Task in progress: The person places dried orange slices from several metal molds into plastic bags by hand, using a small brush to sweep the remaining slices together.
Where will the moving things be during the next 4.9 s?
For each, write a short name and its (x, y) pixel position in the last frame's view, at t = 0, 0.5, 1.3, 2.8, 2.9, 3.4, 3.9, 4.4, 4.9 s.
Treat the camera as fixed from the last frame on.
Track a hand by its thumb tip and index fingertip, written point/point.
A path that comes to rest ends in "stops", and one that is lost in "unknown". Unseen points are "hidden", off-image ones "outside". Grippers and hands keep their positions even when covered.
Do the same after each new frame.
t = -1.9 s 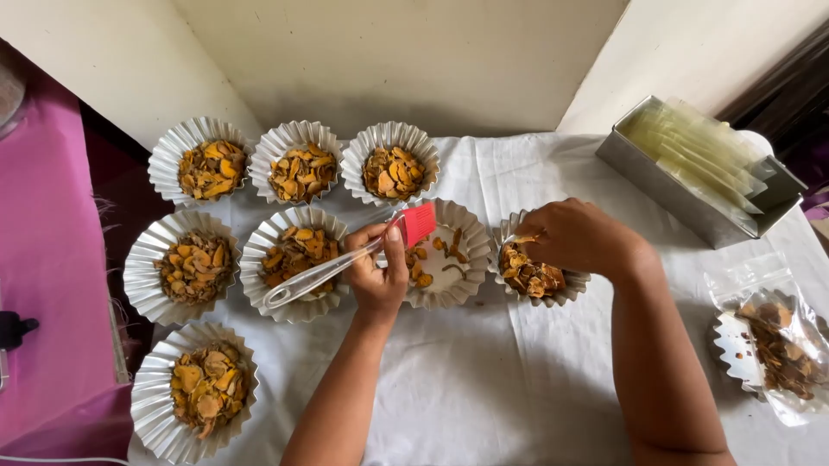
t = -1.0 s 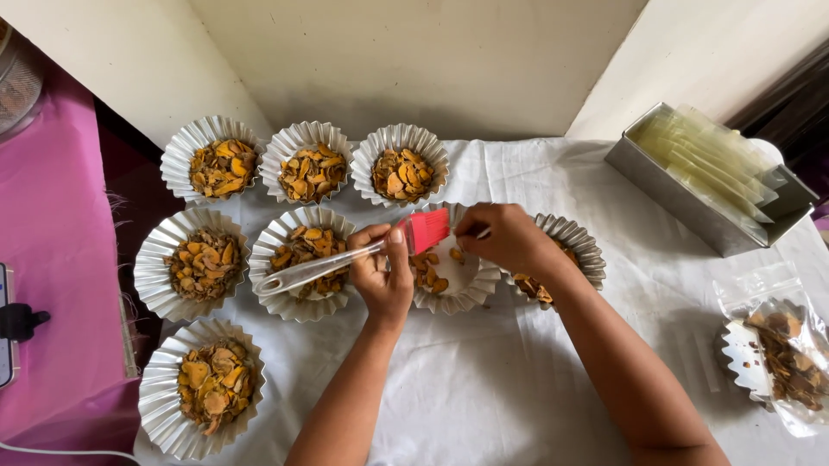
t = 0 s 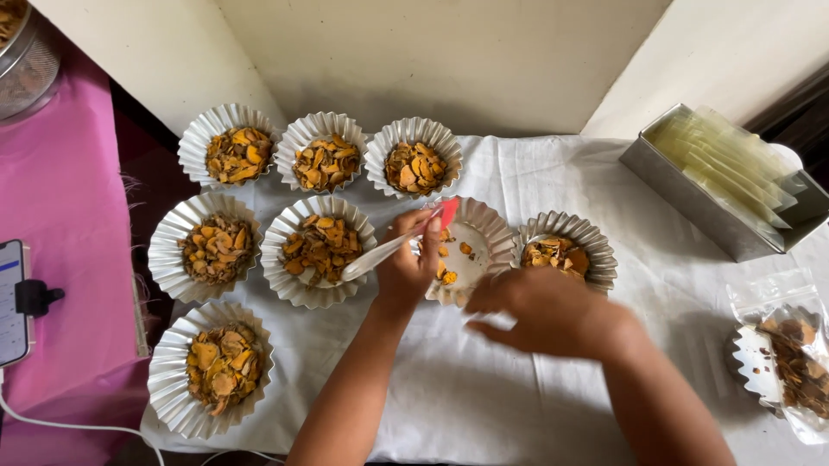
red silicone brush with clear handle: (399, 242) (421, 252) hidden (379, 203) (373, 199) (376, 198) (389, 188) (362, 145) (388, 193)
fluted metal mold full of slices: (317, 251) (314, 251) (335, 187) (510, 150) stops
smaller fluted metal mold with slices: (565, 258) (565, 258) (565, 258) (565, 258) (565, 258) (564, 248) (564, 231) stops
left hand: (436, 223)/(431, 213) (449, 230)/(448, 220) (464, 238)/(462, 234) (407, 213)/(405, 207) (406, 212)/(403, 205) (409, 212)/(408, 208) (419, 206)/(415, 209) (404, 162)/(401, 158) (425, 187)/(422, 187)
right hand: (474, 323)/(463, 316) (343, 303)/(335, 304) (370, 273)/(354, 265) (538, 201)/(525, 200) (539, 197)/(523, 189) (536, 303)/(542, 250) (541, 283)/(538, 263) (432, 255)/(431, 240) (481, 225)/(477, 213)

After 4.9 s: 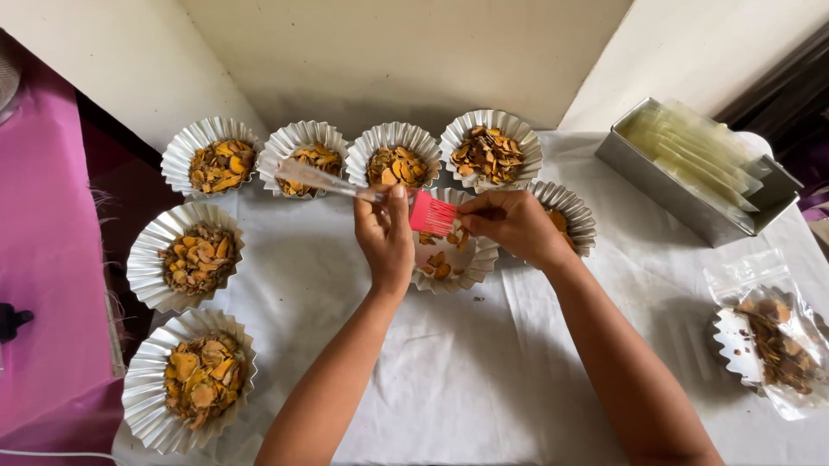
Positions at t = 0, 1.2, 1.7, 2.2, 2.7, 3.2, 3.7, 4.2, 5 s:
red silicone brush with clear handle: (367, 194) (358, 215) (358, 220) (374, 243) (359, 225) (354, 225) (367, 240) (359, 232) (349, 225)
left hand: (403, 186)/(401, 187) (404, 208)/(394, 205) (403, 212)/(394, 208) (423, 224)/(414, 221) (402, 212)/(394, 210) (400, 213)/(391, 211) (419, 226)/(409, 226) (406, 218)/(399, 217) (395, 213)/(386, 210)
right hand: (462, 223)/(457, 211) (540, 207)/(541, 199) (456, 238)/(461, 232) (460, 235)/(454, 231) (511, 209)/(520, 205) (444, 270)/(440, 254) (457, 227)/(457, 219) (533, 228)/(544, 214) (436, 249)/(443, 245)

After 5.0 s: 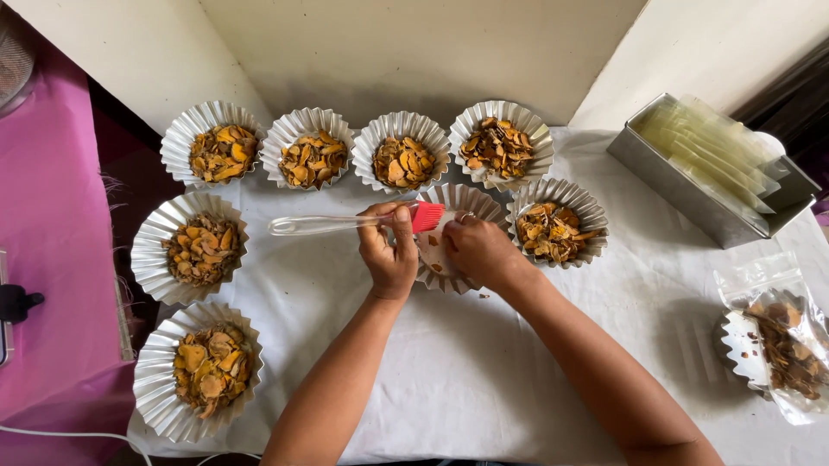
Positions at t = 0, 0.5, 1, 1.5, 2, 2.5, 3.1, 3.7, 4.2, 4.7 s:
right hand: (444, 245)/(451, 241) (481, 199)/(478, 201) (472, 243)/(463, 242) (452, 245)/(453, 235) (450, 214)/(451, 210) (530, 222)/(537, 214) (466, 271)/(465, 248) (465, 253)/(460, 248) (478, 219)/(476, 211) (495, 240)/(485, 232)

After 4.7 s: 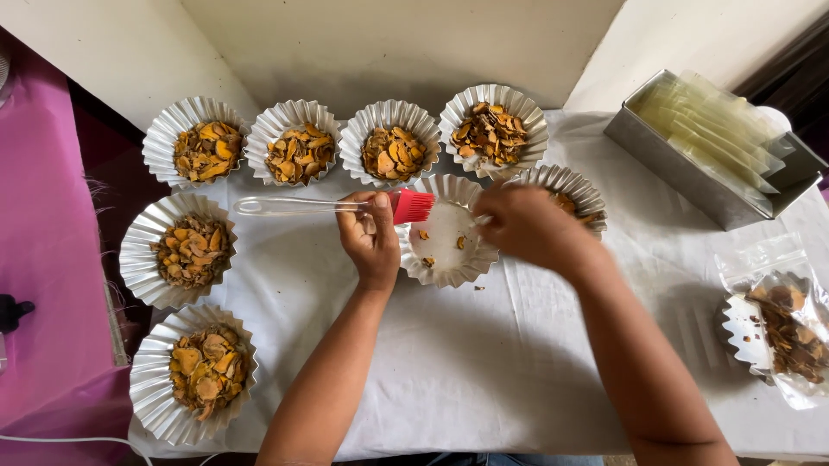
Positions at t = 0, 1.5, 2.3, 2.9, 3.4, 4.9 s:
red silicone brush with clear handle: (337, 206) (334, 209) (336, 207) (330, 207) (339, 206) (399, 185)
left hand: (385, 198)/(376, 197) (382, 198)/(373, 195) (381, 198)/(373, 197) (377, 198)/(369, 197) (385, 199)/(377, 196) (381, 194)/(393, 167)
right hand: (485, 229)/(475, 221) (427, 269)/(419, 239) (434, 245)/(433, 235) (518, 199)/(519, 193) (440, 248)/(435, 245) (550, 195)/(561, 166)

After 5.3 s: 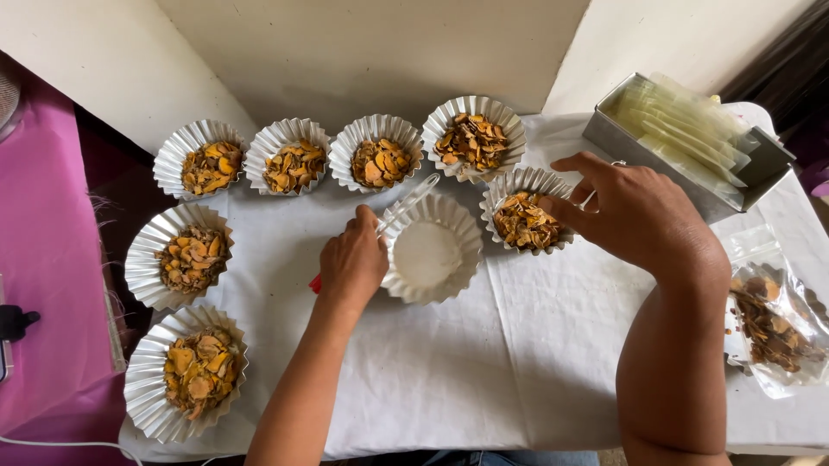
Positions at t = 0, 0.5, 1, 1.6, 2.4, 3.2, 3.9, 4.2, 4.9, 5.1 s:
red silicone brush with clear handle: (377, 230) (307, 235) (285, 240) (312, 216) (316, 222) stops
nearly empty fluted metal mold: (429, 247) (358, 259) (337, 262) stops
smaller fluted metal mold with slices: (530, 211) (530, 211) (530, 211) (530, 211) (530, 211) (535, 213) (496, 225) (494, 229) (479, 227) (479, 227)
small clear plastic bag: hidden hidden hidden hidden hidden hidden (708, 130) (707, 128) (621, 150) (529, 214)
left hand: (382, 240)/(374, 229) (301, 249)/(312, 244) (274, 252)/(292, 246) (305, 210)/(307, 216) (346, 196)/(366, 169) (501, 253)/(509, 233) (458, 263)/(456, 250) (463, 258)/(453, 254) (474, 248)/(448, 225) (472, 261)/(463, 218)
right hand: (541, 200)/(556, 171) (540, 205)/(550, 172) (537, 204)/(551, 174) (539, 208)/(551, 174) (573, 185)/(580, 150) (712, 165)/(722, 138) (765, 130)/(756, 126) (754, 129)/(769, 124) (679, 128)/(681, 126) (564, 190)/(552, 184)

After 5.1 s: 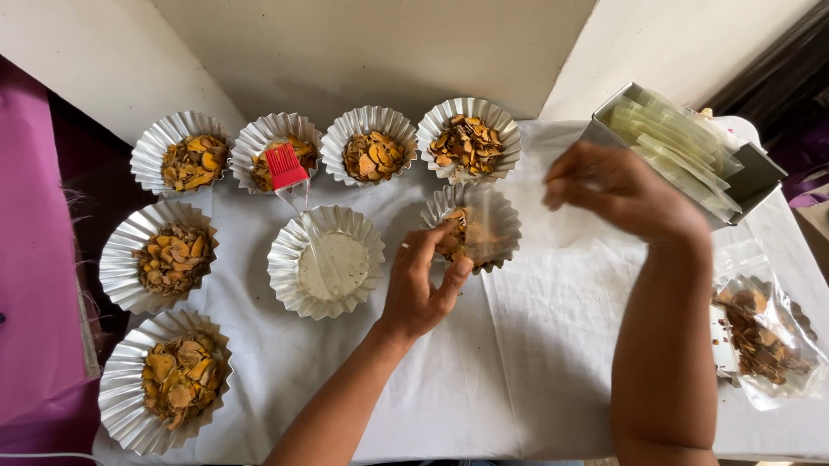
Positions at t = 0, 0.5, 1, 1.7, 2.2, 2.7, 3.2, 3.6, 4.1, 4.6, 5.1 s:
small clear plastic bag: (525, 217) (488, 194) (498, 193) (496, 197) (522, 192) (534, 196) (536, 201) (517, 210) (520, 204) (539, 199) (547, 203)
handful of dried orange slices: hidden hidden hidden hidden hidden (477, 234) (473, 202) (491, 187) (496, 203) (542, 203) (552, 209)
left hand: (466, 264)/(457, 220) (483, 196)/(469, 215) (478, 199)/(473, 185) (483, 204)/(480, 190) (469, 196)/(469, 191) (465, 247)/(473, 229) (476, 201)/(483, 200) (497, 174)/(494, 156) (507, 193)/(507, 183) (441, 209)/(435, 199) (437, 235)/(443, 207)
right hand: (561, 195)/(549, 188) (477, 251)/(475, 149) (472, 243)/(486, 140) (474, 248)/(485, 146) (503, 230)/(516, 158) (520, 240)/(535, 166) (521, 245)/(531, 165) (488, 247)/(513, 171) (494, 241)/(520, 167) (512, 237)/(540, 164) (522, 240)/(549, 169)

